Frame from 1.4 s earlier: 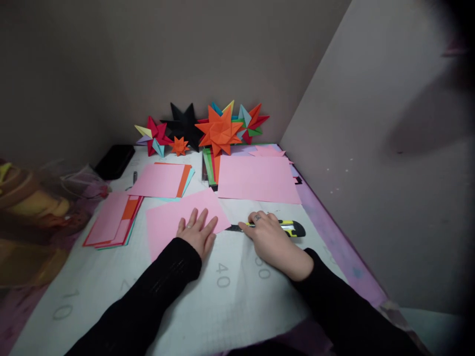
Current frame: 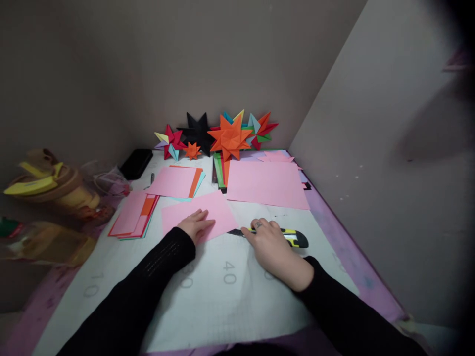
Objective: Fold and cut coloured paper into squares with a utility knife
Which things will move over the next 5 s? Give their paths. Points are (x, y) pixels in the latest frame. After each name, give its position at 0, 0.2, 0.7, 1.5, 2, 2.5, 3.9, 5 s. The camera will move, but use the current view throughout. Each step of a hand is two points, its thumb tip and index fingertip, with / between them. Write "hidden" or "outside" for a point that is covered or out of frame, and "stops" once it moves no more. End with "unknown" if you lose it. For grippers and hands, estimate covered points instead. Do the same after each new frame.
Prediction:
black and yellow utility knife: (269, 235) (269, 236) (268, 239) (262, 240) (260, 241) (255, 241) (244, 245) (233, 249)
right hand: (255, 238)/(243, 231) (255, 238)/(243, 231) (254, 241)/(242, 233) (248, 242)/(237, 234) (246, 243)/(234, 234) (242, 244)/(230, 236) (232, 250)/(221, 240) (221, 253)/(212, 244)

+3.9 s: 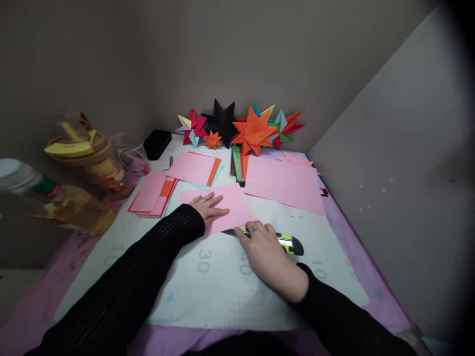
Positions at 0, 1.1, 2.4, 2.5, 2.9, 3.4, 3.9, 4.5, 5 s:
black and yellow utility knife: (264, 238) (256, 242) (249, 248) (244, 247) (242, 252) (236, 256) (296, 211) (316, 210) (316, 210)
right hand: (250, 242)/(238, 231) (239, 243)/(230, 233) (226, 247)/(218, 239) (223, 247)/(217, 239) (218, 248)/(213, 240) (213, 255)/(206, 247) (276, 205)/(275, 190) (252, 206)/(253, 189) (233, 234)/(228, 206)

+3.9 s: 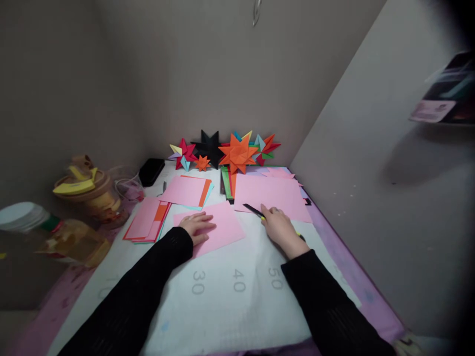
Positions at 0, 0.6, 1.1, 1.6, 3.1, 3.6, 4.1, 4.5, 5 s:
folded pink paper sheet: (209, 228) (209, 226) (205, 229) (207, 228) (207, 227) (212, 225) (224, 207) (208, 202) (222, 221)
left hand: (208, 237)/(214, 225) (211, 234)/(215, 231) (205, 213)/(204, 234) (210, 214)/(213, 230) (212, 218)/(206, 229) (204, 210)/(210, 225) (188, 205)/(186, 203) (205, 216)/(204, 214) (209, 221)/(210, 217)
right hand: (264, 218)/(262, 205) (239, 222)/(241, 205) (222, 250)/(217, 224) (215, 248)/(212, 218) (219, 252)/(220, 213) (248, 213)/(241, 204) (246, 216)/(245, 213) (234, 223)/(235, 213) (238, 222)/(236, 216)

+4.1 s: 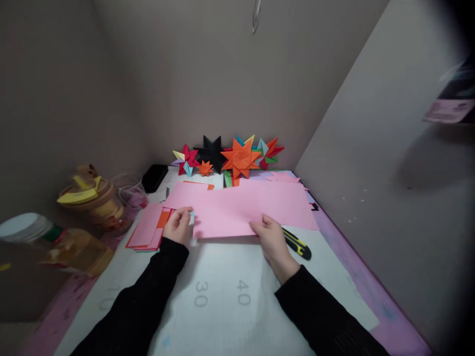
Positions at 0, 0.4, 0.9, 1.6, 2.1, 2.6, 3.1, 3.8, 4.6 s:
folded pink paper sheet: (227, 214) (211, 208) (225, 229) (233, 220) (234, 235) (233, 234) (234, 233) (228, 191) (229, 215)
stack of pink, orange and blue paper squares: (186, 194) (186, 194) (186, 194) (186, 194) (192, 196) (192, 196) (203, 205) (232, 227) (229, 230)
left hand: (191, 212)/(189, 210) (208, 224)/(207, 221) (212, 229)/(213, 224) (201, 216)/(205, 217) (183, 192)/(179, 188) (185, 197)/(175, 188) unknown
right hand: (250, 223)/(250, 220) (238, 231)/(239, 220) (242, 230)/(240, 223) (246, 225)/(242, 221) (248, 232)/(243, 219) (248, 231)/(244, 218) (249, 231)/(244, 218) (245, 229)/(244, 221) (243, 228)/(239, 222)

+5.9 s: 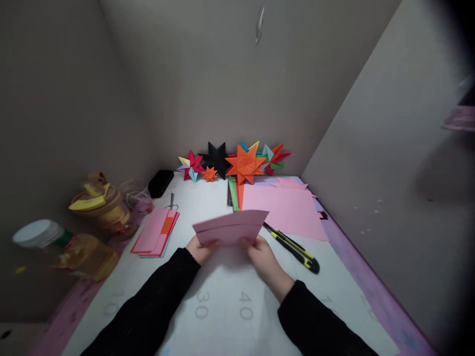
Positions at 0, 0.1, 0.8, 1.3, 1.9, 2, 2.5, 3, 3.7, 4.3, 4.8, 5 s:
folded pink paper sheet: (231, 219) (228, 200) (216, 212) (235, 231) (225, 207) (223, 206) (231, 226) (231, 229) (233, 235) (233, 264) (232, 256) (232, 251)
stack of pink, orange and blue paper squares: (229, 235) (227, 237) (225, 252) (233, 244) (226, 244) (227, 248) (233, 271) (234, 275) (234, 275) (228, 296) (230, 285) (230, 281)
left hand: (221, 240)/(222, 235) (220, 241)/(222, 240) (214, 231)/(215, 230) (221, 243)/(226, 239) (218, 234)/(221, 233) (218, 234)/(221, 233) (222, 242)/(223, 243) (221, 240)/(219, 244) (219, 243)/(221, 240) (215, 245)/(211, 251) (221, 249)/(214, 244) (220, 246)/(215, 233)
right hand: (241, 237)/(236, 234) (240, 238)/(236, 236) (238, 246)/(234, 242) (251, 240)/(248, 231) (242, 239)/(239, 237) (240, 242)/(239, 244) (246, 238)/(241, 234) (244, 240)/(241, 237) (249, 243)/(243, 237) (263, 259)/(253, 265) (257, 258)/(245, 261) (262, 254)/(248, 258)

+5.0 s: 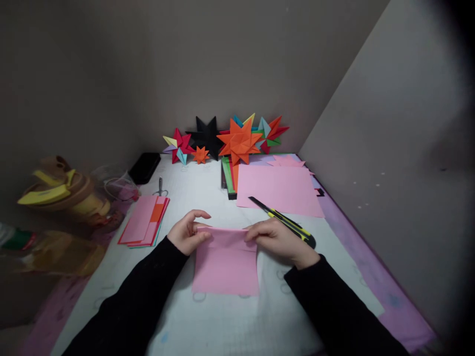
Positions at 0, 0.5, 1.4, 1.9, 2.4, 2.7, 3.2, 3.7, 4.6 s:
folded pink paper sheet: (226, 237) (224, 244) (239, 221) (233, 223) (240, 213) (240, 216) (241, 204) (232, 223) (231, 262)
stack of pink, orange and blue paper squares: (226, 268) (231, 279) (225, 247) (216, 229) (233, 219) (234, 225) (233, 202) (210, 206) (216, 219)
left hand: (213, 233)/(207, 220) (224, 243)/(219, 231) (216, 235)/(211, 218) (216, 233)/(214, 224) (234, 221)/(234, 194) (232, 213)/(228, 219) (203, 220)/(206, 200) (213, 224)/(207, 220) (200, 213)/(210, 213)
right hand: (259, 238)/(244, 243) (230, 243)/(230, 254) (244, 224)/(243, 228) (237, 229)/(235, 222) (238, 225)/(232, 217) (238, 226)/(232, 220) (253, 212)/(249, 210) (249, 220)/(254, 201) (256, 255)/(236, 257)

